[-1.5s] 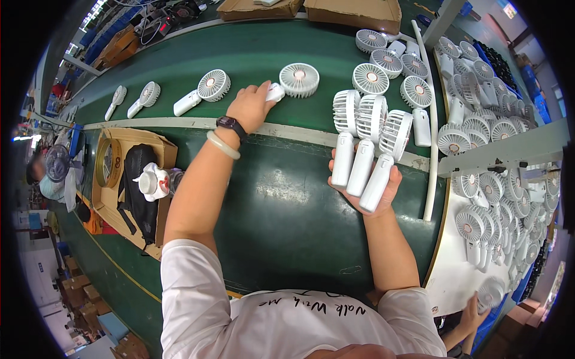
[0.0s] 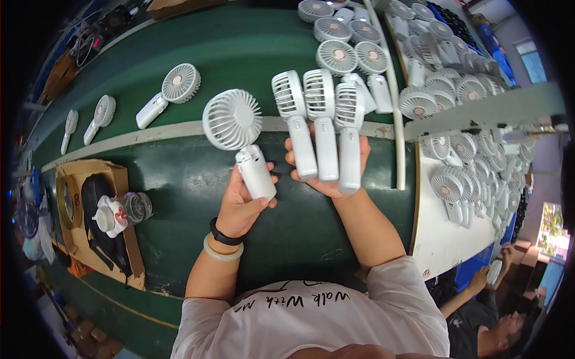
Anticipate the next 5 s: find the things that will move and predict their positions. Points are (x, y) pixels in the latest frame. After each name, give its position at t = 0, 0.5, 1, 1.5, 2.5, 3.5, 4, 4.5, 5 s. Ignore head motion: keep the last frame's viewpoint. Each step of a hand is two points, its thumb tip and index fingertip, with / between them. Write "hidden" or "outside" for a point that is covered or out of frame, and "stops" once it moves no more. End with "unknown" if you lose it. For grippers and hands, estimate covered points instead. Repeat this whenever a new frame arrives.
bunch of three white handheld fans: (322, 124) (478, 221) (488, 220) (487, 210) hidden hidden hidden hidden hidden
white handheld fan: (242, 142) (254, 147) (255, 149) (268, 154) (252, 147) (247, 146) (246, 146) (247, 151) (250, 152)
white handheld fan: (346, 70) (346, 70) (346, 70) (346, 70) (314, 109) (316, 118) (320, 115) (309, 122) (305, 124)
left hand: (267, 197)/(254, 155) (235, 171)/(266, 169) (259, 197)/(267, 158) (275, 177)/(274, 154) (260, 171)/(261, 147) (256, 167)/(258, 147) (255, 167)/(257, 148) (255, 174)/(256, 151) (258, 174)/(258, 149)
right hand: (367, 133)/(309, 123) (459, 257)/(460, 216) (490, 228)/(485, 223) (476, 223)/(488, 219) (342, 129)/(303, 115) (343, 132)/(300, 124) (333, 129)/(306, 117) (306, 144)/(307, 126) (302, 146)/(304, 128)

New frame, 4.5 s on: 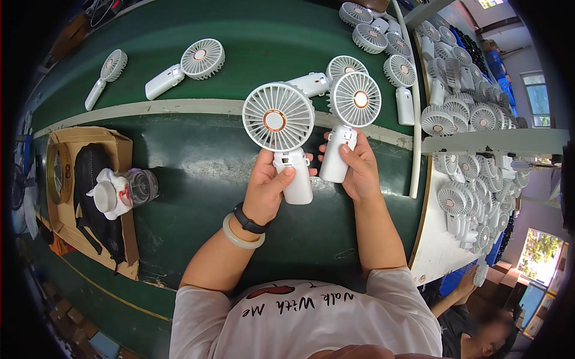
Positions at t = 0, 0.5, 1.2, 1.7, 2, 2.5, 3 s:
white handheld fan: (285, 141) (287, 142) (276, 151) (272, 148) (275, 148) (260, 146) (263, 145)
white handheld fan: (348, 123) (343, 125) (303, 128) (300, 137) (300, 139) (286, 121) (290, 128)
left hand: (291, 166)/(292, 142) (294, 166)/(294, 141) (267, 164)/(298, 147) (258, 153)/(293, 144) (261, 155)/(292, 145) (249, 156)/(276, 144) (246, 152)/(281, 143)
right hand: (343, 144)/(342, 126) (338, 145)/(338, 128) (299, 183)/(310, 137) (299, 180)/(303, 166) (301, 175)/(305, 168) (294, 182)/(301, 165) (305, 172)/(301, 171)

